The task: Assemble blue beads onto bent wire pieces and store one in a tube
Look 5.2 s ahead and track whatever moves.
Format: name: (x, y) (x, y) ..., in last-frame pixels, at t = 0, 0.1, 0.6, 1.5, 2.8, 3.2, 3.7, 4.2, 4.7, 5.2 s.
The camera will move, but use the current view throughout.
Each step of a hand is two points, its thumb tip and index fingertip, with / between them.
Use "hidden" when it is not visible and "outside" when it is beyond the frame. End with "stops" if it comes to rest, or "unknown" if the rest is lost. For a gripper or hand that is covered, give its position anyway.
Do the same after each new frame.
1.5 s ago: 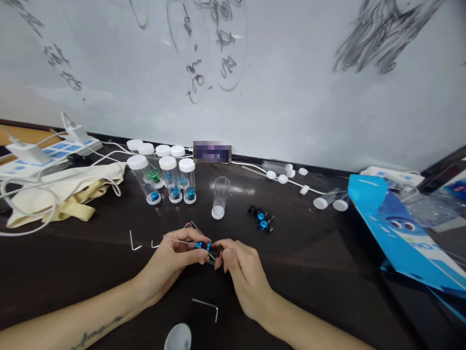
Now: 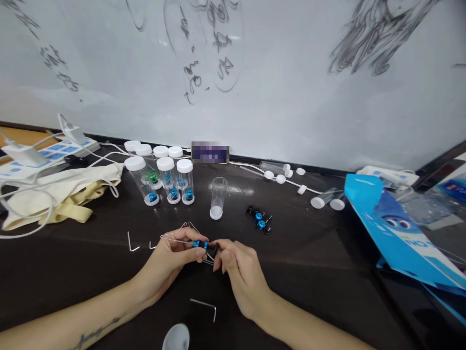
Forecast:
right hand: (223, 248)/(211, 263) (223, 248)/(210, 250) (214, 251)/(214, 263) (214, 250)/(211, 255) (215, 249)/(213, 253) (218, 246)/(220, 266) (224, 245)/(215, 245) (221, 248)/(214, 243) (219, 245)/(216, 264) (215, 254)/(211, 244)

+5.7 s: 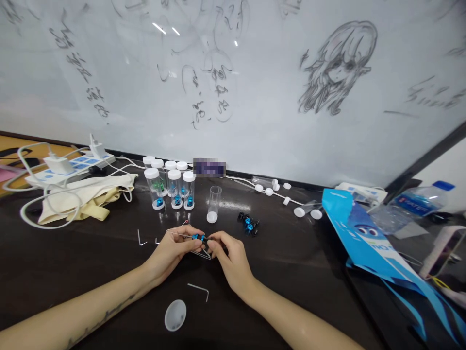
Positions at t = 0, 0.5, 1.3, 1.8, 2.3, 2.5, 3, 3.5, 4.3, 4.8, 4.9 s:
right hand: (210, 240)/(206, 243) (217, 237)/(209, 238) (221, 235)/(208, 239) (222, 234)/(208, 243) (217, 235)/(211, 241) (218, 235)/(209, 241) (209, 240)/(208, 260) (217, 235)/(209, 243) (219, 235)/(207, 240) (208, 241)/(210, 250) (207, 242)/(208, 245)

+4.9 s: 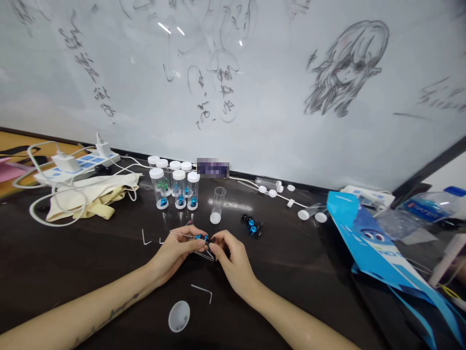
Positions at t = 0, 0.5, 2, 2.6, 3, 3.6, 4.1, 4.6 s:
right hand: (211, 243)/(212, 247) (212, 241)/(214, 254) (217, 238)/(213, 244) (213, 246)/(211, 239) (217, 244)/(211, 235) (214, 246)/(211, 236) (215, 247)/(211, 240) (214, 247)/(210, 240)

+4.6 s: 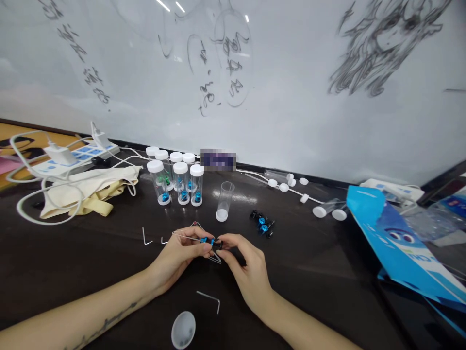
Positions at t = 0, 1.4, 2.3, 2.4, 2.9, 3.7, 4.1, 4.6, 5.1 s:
right hand: (221, 252)/(217, 244) (220, 251)/(217, 247) (221, 253)/(216, 249) (220, 253)/(217, 250) (222, 247)/(218, 246) (221, 249)/(217, 248) (229, 244)/(217, 238) stops

